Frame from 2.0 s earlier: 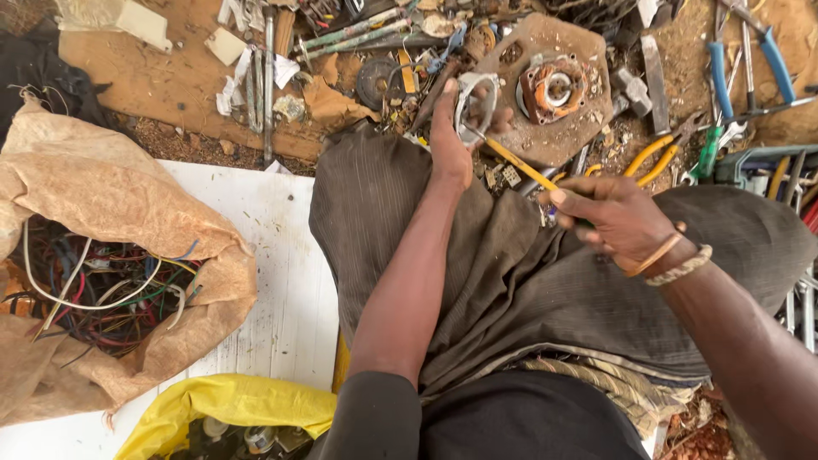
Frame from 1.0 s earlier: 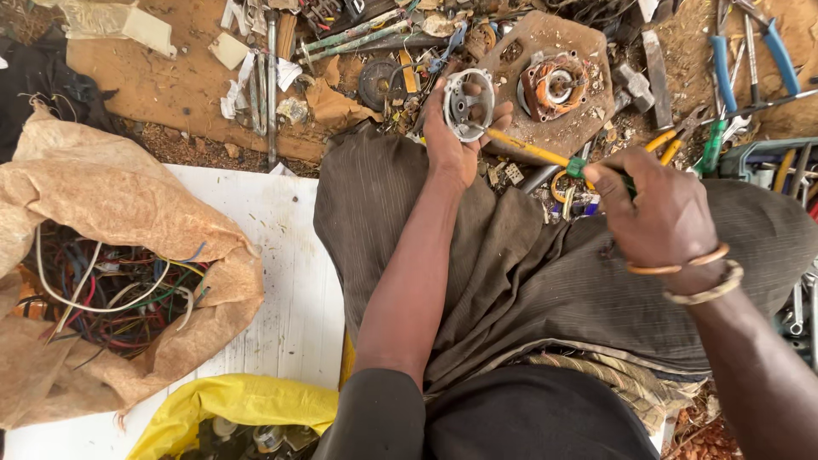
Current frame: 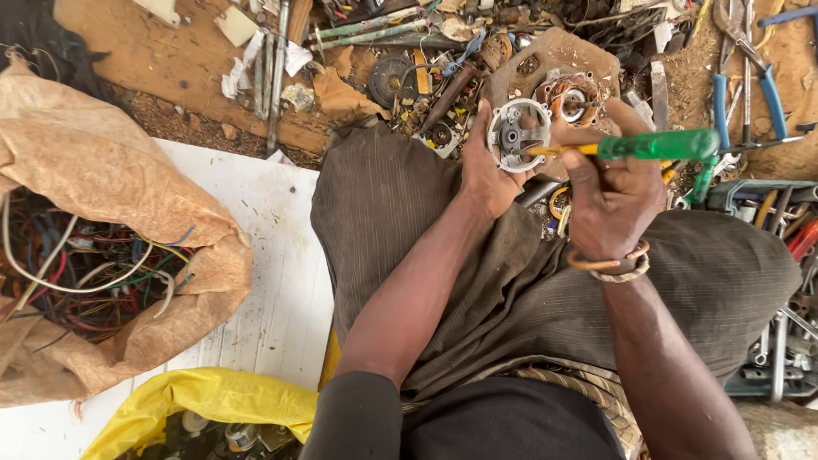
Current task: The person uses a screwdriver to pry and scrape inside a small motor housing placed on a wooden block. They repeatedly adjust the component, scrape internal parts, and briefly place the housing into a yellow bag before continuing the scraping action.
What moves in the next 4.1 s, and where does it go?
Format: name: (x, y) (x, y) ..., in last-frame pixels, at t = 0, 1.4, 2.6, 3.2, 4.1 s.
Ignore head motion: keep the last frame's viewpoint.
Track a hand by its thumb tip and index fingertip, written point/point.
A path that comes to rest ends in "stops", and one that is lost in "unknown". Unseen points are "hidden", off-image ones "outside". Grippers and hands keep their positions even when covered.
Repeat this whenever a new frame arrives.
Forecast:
round silver motor end housing: (519, 134) (528, 153) (534, 159) (533, 159) (539, 154)
screwdriver with green handle and yellow shaft: (598, 149) (668, 141) (649, 139) (635, 117) (643, 97)
left hand: (480, 106)/(520, 112) (503, 114)/(545, 122) (511, 119)/(548, 127) (510, 122)/(544, 128) (514, 117)/(552, 124)
right hand: (570, 152)/(605, 124) (597, 131)/(623, 133) (573, 128)/(592, 124) (571, 135)/(594, 106) (566, 118)/(581, 90)

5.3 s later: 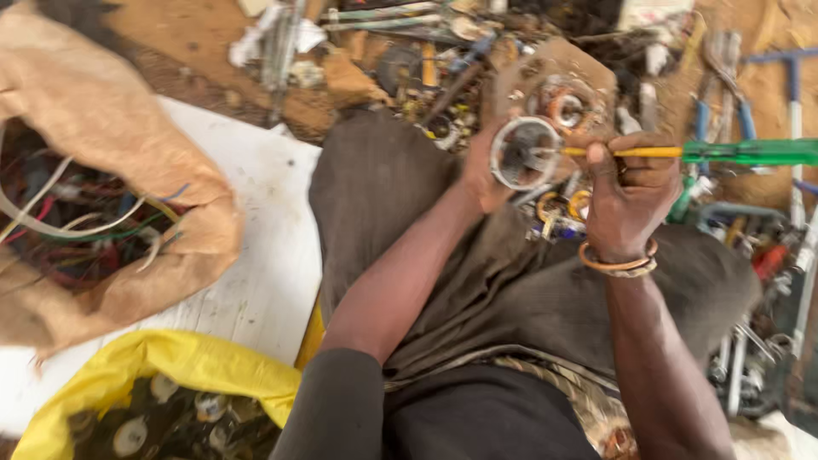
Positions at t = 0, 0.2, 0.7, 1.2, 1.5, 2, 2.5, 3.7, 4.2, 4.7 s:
round silver motor end housing: (525, 153) (527, 153) (368, 188) (75, 452) (163, 356) (130, 357) (161, 406) (434, 328) (477, 343) hidden
screwdriver with green handle and yellow shaft: (674, 152) (706, 171) (641, 171) hidden hidden hidden (459, 219) (574, 178) (552, 172) (542, 184)
left hand: (512, 107)/(549, 118) (510, 109)/(545, 119) (324, 162)/(369, 154) outside (61, 362)/(138, 309) (199, 328)/(135, 325) (233, 385)/(66, 421) (419, 331)/(440, 294) (488, 355)/(483, 309) unknown
right hand: (599, 140)/(611, 143) (622, 160)/(645, 158) (637, 188)/(645, 184) unknown

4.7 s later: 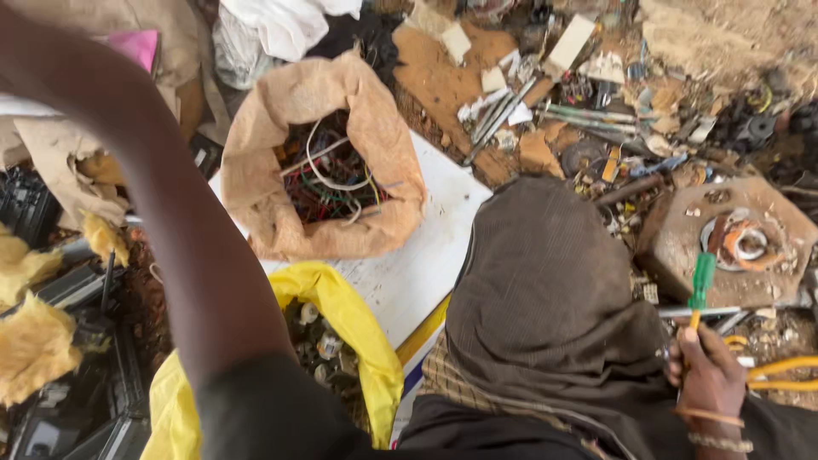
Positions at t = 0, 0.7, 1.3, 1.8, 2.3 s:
screwdriver with green handle and yellow shaft: (695, 317) outside outside outside outside
motor stator with copper windings: (745, 241) (745, 241) (752, 273) (691, 190) (702, 198)
left hand: outside (694, 205)/(691, 175) (756, 311)/(759, 251) (655, 164)/(717, 195) (693, 211)/(703, 186)
right hand: (686, 333)/(680, 322) outside outside outside outside

